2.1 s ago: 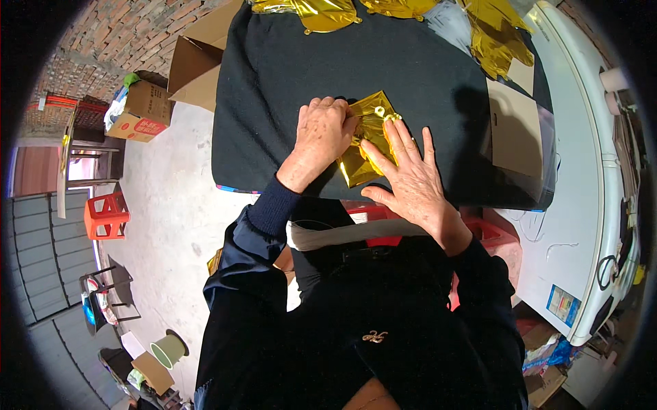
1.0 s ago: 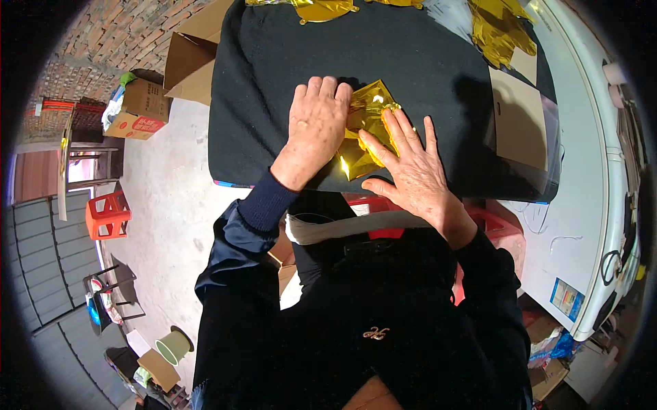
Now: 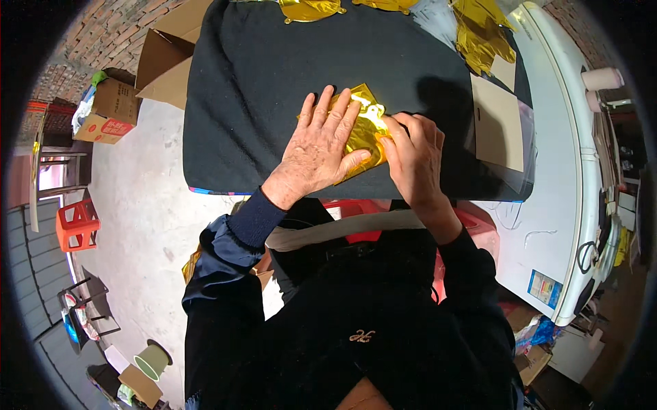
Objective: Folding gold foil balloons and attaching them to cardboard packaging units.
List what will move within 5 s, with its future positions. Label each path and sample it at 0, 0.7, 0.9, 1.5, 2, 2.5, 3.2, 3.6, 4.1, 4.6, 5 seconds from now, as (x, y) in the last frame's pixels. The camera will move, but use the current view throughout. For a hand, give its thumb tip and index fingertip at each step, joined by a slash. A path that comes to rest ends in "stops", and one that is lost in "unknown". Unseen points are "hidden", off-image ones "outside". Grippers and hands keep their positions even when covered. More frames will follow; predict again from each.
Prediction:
right hand: (387, 142)/(386, 116) (381, 129)/(385, 107) (380, 133)/(385, 110) (373, 130)/(383, 108) (370, 131)/(381, 119) (379, 125)/(387, 119) (381, 130)/(383, 118) (381, 125)/(384, 123) (377, 127)/(382, 123) (414, 132)/(410, 116) (354, 194)/(367, 132)

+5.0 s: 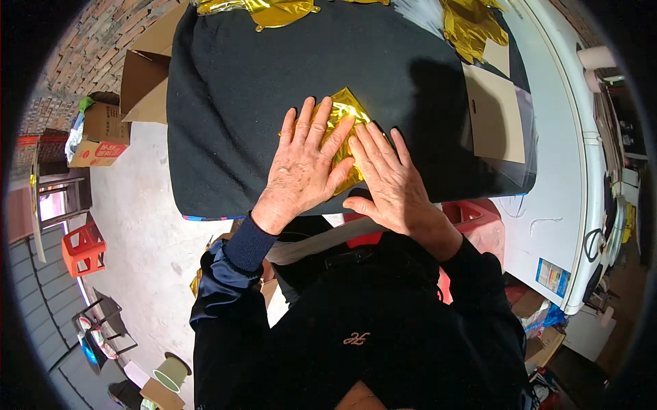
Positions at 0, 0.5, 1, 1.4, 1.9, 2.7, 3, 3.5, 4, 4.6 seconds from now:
folded gold foil balloon: (339, 141) (340, 141) (332, 138) (329, 138) (333, 136) (333, 139) (329, 138) (332, 136) (329, 130) (307, 101)
beige cardboard backing card: (495, 113) (495, 113) (495, 113) (495, 113) (495, 113) (495, 113) (495, 113) (495, 113) (478, 106) (480, 109)
left hand: (353, 158)/(351, 117) (346, 151)/(351, 114) (306, 108)/(299, 72) (317, 118)/(296, 97) (338, 127)/(307, 110) (336, 124)/(323, 118) (331, 126)/(322, 118) (325, 126)/(323, 118) (323, 120)/(325, 109) (285, 97)/(290, 87)
right hand: (348, 204)/(354, 139) (339, 208)/(350, 142) (335, 197)/(342, 137) (336, 196)/(341, 137) unknown

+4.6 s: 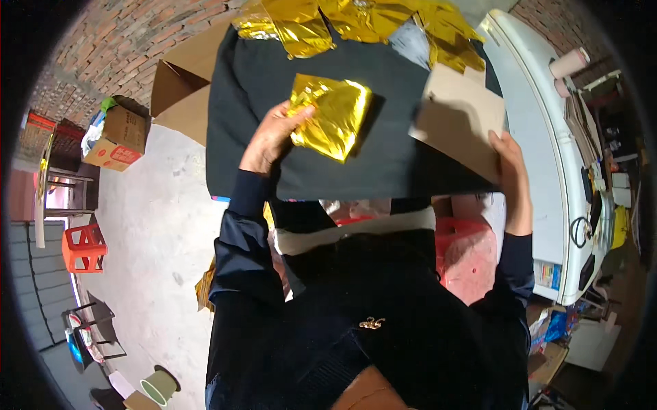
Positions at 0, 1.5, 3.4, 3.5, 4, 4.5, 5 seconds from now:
folded gold foil balloon: (327, 116) (272, 122) (279, 120) (258, 118) (274, 125) (273, 127) (285, 121)
beige cardboard backing card: (459, 122) (364, 139) stops
white string: hidden hidden (462, 125) (443, 133) (372, 242) (348, 231) (436, 150)
left hand: (311, 110)/(314, 105) (249, 127)/(252, 120) (260, 126)/(267, 120) (236, 134)/(239, 127) (258, 131)/(260, 124) (259, 130)/(261, 122) (267, 128)/(269, 118)
right hand: (488, 132)/(480, 128) (397, 214)/(402, 211) unknown

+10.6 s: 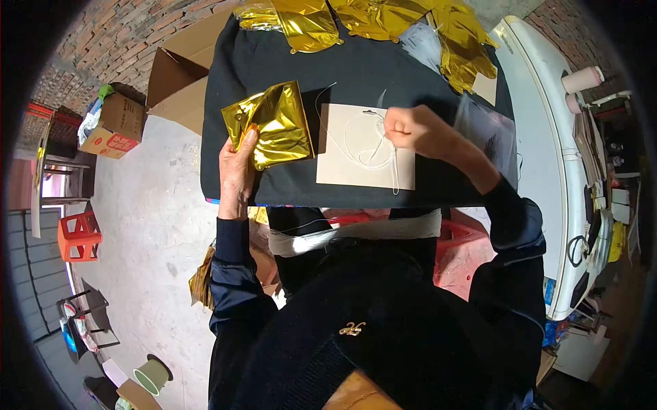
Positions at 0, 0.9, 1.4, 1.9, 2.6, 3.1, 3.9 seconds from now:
folded gold foil balloon: (270, 125) (296, 132) (262, 124) (263, 124) (270, 126) (287, 108) (362, 139)
white string: (371, 141) (396, 152) (363, 130) (355, 139) (367, 147) (366, 145) hidden
left hand: (252, 133)/(253, 124) (278, 136)/(278, 127) (244, 134)/(245, 124) (245, 134)/(245, 124) (252, 136)/(253, 125) (272, 115)/(271, 107) (352, 156)/(356, 151)
right hand: (390, 135)/(395, 133) (412, 113)/(418, 113) (384, 103)/(383, 101) (363, 139)/(353, 130) (380, 135)/(381, 124) (387, 152)/(383, 138) (412, 151)/(409, 132)

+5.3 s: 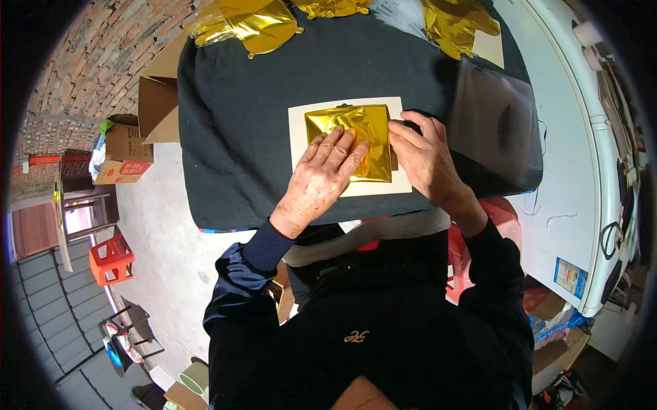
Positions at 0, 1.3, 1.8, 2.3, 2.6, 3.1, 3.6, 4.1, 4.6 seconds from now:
left hand: (347, 167)/(361, 142) (351, 172)/(371, 143) (352, 172)/(370, 144) (356, 168)/(375, 141) (361, 167)/(376, 141) (359, 169)/(377, 141) (362, 170)/(367, 149) (360, 170)/(358, 130) (296, 165)/(301, 141)
right hand: (400, 152)/(390, 132) (402, 152)/(388, 137) (394, 125)/(393, 109) (385, 104)/(393, 102) (391, 102)/(397, 101) (387, 106)/(390, 100) (360, 152)/(357, 107) (365, 149)/(360, 106) (359, 156)/(353, 111)

